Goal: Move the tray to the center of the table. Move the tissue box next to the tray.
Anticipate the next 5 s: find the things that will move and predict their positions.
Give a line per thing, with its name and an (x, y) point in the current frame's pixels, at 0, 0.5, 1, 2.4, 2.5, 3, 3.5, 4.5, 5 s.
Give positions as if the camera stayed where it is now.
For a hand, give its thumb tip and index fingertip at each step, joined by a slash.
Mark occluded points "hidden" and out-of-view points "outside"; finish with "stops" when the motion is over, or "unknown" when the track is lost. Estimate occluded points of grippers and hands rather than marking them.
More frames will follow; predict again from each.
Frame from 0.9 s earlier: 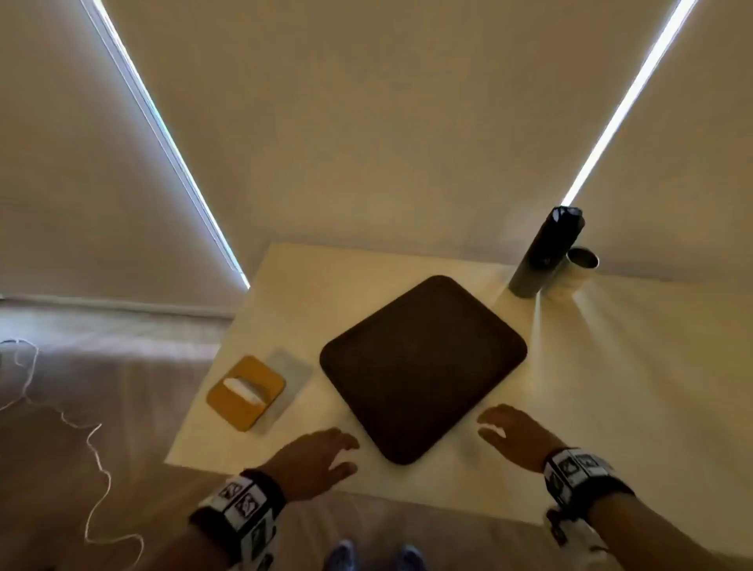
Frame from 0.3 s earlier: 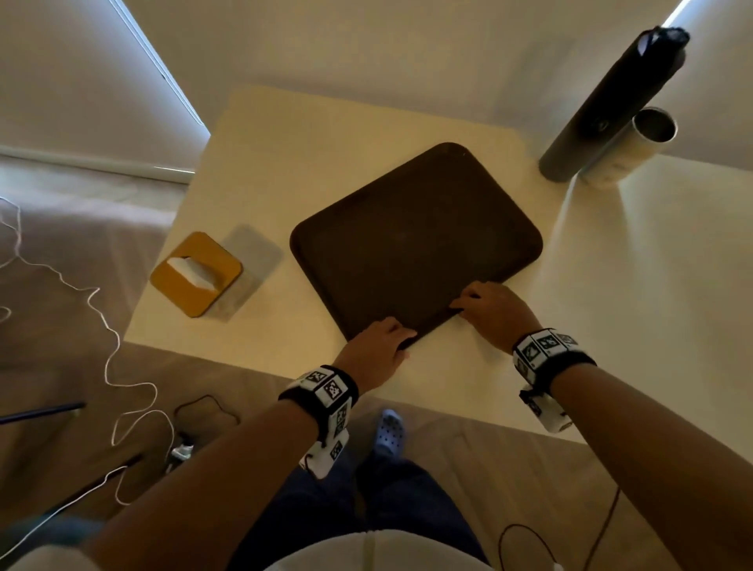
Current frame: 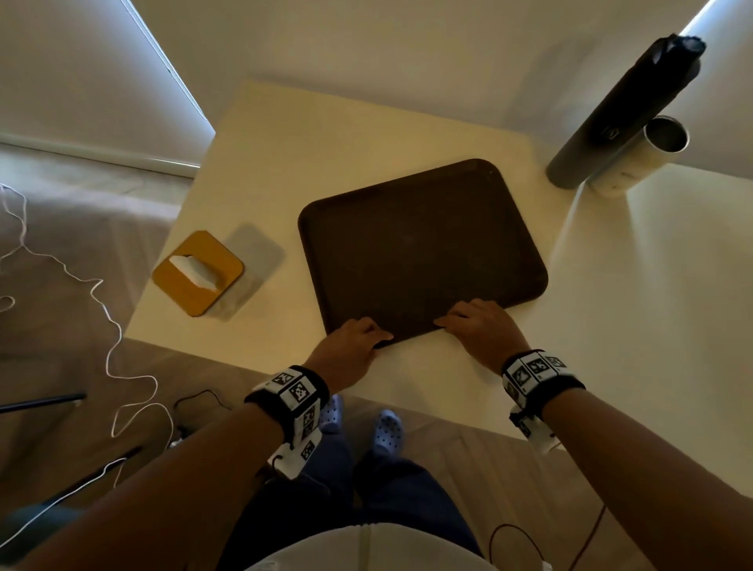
dark brown tray: (421, 251) (413, 214) (418, 191) (415, 187) (414, 186) (420, 186) stops
tissue box with yellow lid: (198, 273) (198, 273) (198, 273) (198, 273) (198, 273) (198, 273) (202, 275) (240, 121) (262, 107)
left hand: (375, 348)/(390, 332) (335, 278)/(352, 269) (343, 243)/(355, 237) (342, 237)/(351, 226) (349, 239)/(354, 219) (245, 266)/(233, 233) (179, 317)/(161, 249) (216, 152)/(211, 97) (236, 129)/(237, 86)
right hand: (457, 335)/(441, 322) (408, 291)/(399, 280) (411, 265)/(412, 254) (410, 254)/(410, 249) (406, 253)/(409, 245) (301, 271)/(298, 249) (221, 304)/(240, 248) (245, 152)/(267, 112) (263, 133)/(290, 101)

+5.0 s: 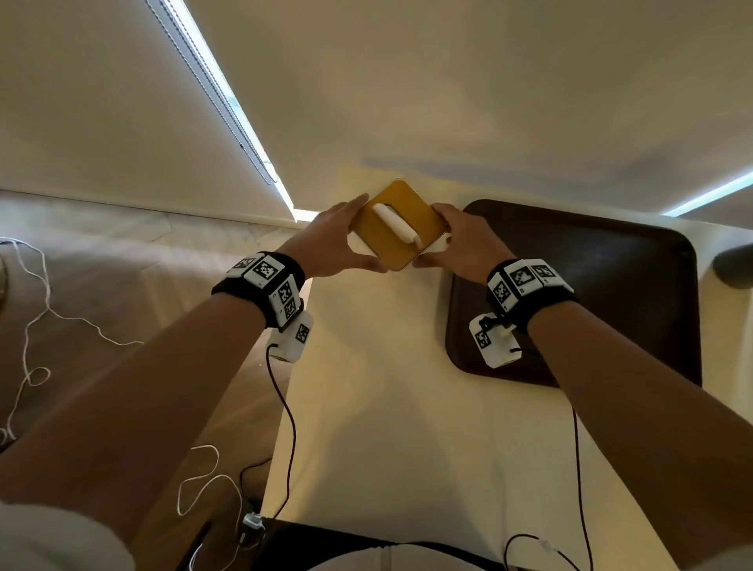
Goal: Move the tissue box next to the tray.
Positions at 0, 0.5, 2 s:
left hand: (387, 272)/(363, 198) (381, 255)/(361, 199) (359, 227)/(361, 219)
right hand: (409, 264)/(426, 211) (410, 268)/(441, 206) (398, 263)/(430, 207)

